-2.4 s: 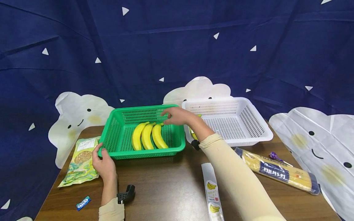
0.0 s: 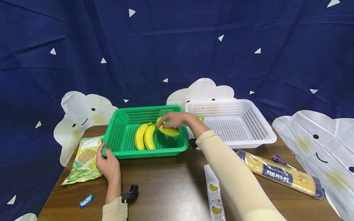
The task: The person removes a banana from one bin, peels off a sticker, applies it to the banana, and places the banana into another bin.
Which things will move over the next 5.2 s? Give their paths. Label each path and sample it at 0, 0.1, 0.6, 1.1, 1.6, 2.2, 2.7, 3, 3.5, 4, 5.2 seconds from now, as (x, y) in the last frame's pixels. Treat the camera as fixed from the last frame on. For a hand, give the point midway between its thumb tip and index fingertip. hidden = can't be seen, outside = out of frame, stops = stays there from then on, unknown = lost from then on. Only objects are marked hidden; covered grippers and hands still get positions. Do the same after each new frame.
yellow banana: (165, 129) (165, 127) (167, 120) (171, 124) (175, 132) (181, 144) (181, 156) (181, 162) (181, 174) (182, 193) (184, 199)
left hand: (114, 144) (115, 144) (115, 144) (115, 144) (115, 144) (116, 144) (115, 144) (115, 144) (116, 144) (115, 144) (127, 141)
right hand: (168, 127) (169, 126) (171, 122) (176, 124) (181, 133) (187, 147) (187, 159) (187, 166) (188, 179) (187, 196) (193, 192)

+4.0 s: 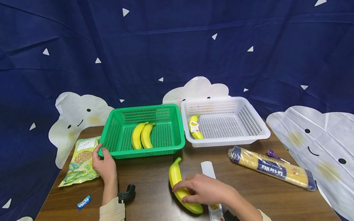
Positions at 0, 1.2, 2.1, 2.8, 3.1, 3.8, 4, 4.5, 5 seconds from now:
yellow banana: (180, 190) (181, 196) (182, 195) (183, 198) stops
banana label sticker: (216, 212) (216, 212) (216, 212) (214, 215) (212, 219) (210, 218) (212, 216) (211, 218) (211, 219)
white sticker backing strip: (211, 177) (211, 177) (214, 191) (213, 194) (212, 195) (204, 193) (203, 192) stops
left hand: (112, 144) (124, 140) (189, 171) (198, 177) (202, 175) (203, 168) (201, 166) (207, 173) (208, 174)
right hand: (185, 193) (191, 189) (215, 192) (215, 184) (213, 179) (204, 183) (206, 181) (218, 211) outside

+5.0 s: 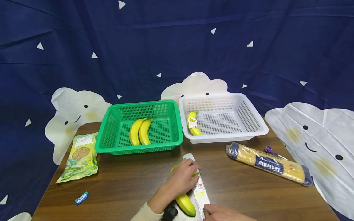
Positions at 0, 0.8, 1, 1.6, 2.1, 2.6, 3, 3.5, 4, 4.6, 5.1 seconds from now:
banana label sticker: (208, 215) (207, 216) (206, 217) (206, 218) (193, 187) (182, 182) (181, 181) (179, 182) (177, 181) (176, 183) (176, 183)
left hand: (205, 170) (185, 162) (184, 163) (184, 166) (181, 162) (187, 169) (185, 170) (182, 173) (181, 172) (179, 174) (178, 172)
right hand: outside outside (214, 211) (214, 213) (204, 176) (193, 170) (189, 171) (187, 172) (186, 173) (185, 176) (185, 176)

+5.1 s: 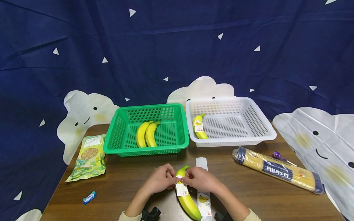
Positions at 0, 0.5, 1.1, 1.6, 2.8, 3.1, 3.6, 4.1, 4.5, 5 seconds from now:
left hand: (184, 175) (186, 176) (185, 179) (184, 179) (188, 178) (187, 177) (178, 161) (143, 144) (129, 145) (150, 140)

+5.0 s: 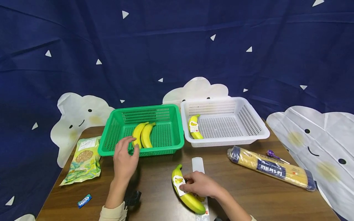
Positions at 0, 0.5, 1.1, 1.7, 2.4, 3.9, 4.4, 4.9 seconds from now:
yellow banana: (184, 193) (184, 194) (187, 193) (201, 185) (212, 142) (201, 125) (200, 126) (200, 128)
banana label sticker: (179, 185) (179, 186) (183, 185) (198, 177) (212, 133) (199, 117) (199, 121) (200, 123)
left hand: (145, 141) (188, 139) (196, 139) stops
right hand: (189, 185) (188, 183) (191, 181) (206, 171) (219, 132) (206, 120) (207, 122) (208, 125)

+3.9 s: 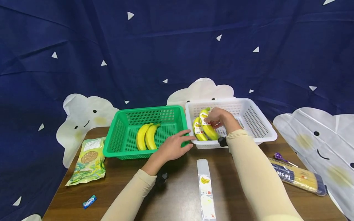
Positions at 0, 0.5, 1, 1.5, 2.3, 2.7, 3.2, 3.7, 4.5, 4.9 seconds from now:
left hand: (201, 141) (200, 141) (200, 141) (200, 141) (200, 141) (200, 141) (200, 140) (199, 138) (170, 127) (132, 128)
right hand: (212, 121) (212, 124) (213, 127) (213, 126) (212, 127) (211, 118) (206, 113) (202, 134) stops

